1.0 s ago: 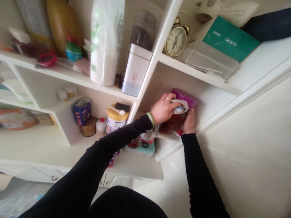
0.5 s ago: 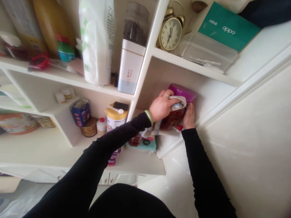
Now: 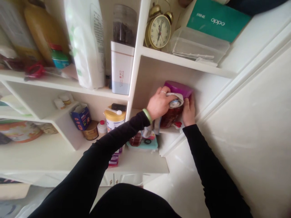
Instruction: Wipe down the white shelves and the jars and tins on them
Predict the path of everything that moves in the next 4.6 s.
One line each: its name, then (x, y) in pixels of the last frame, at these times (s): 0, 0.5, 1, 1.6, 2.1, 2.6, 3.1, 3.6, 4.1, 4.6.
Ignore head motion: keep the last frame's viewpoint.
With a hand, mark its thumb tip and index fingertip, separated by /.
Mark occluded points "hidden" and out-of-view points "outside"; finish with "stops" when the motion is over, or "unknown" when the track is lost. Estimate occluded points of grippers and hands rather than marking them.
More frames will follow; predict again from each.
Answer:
light grey cleaning cloth: (175, 101) (162, 102) (172, 109) (168, 102) (169, 102) (172, 109) (157, 102) (158, 97) (152, 105) (154, 107)
left hand: (166, 100)/(174, 98) (155, 101)/(161, 99) (167, 110)/(169, 108) (159, 105)/(166, 101) (164, 101)/(170, 99) (163, 111)/(169, 105) (153, 103)/(158, 96) (158, 95)/(161, 98) (156, 97)/(159, 101) (156, 93)/(160, 94)
right hand: (186, 98)/(189, 90) (185, 85)/(179, 78) (184, 86)/(177, 79) (184, 86)/(177, 79) (184, 87)/(178, 79) (184, 87)/(178, 80) (185, 88)/(178, 80) (185, 89)/(180, 79) stops

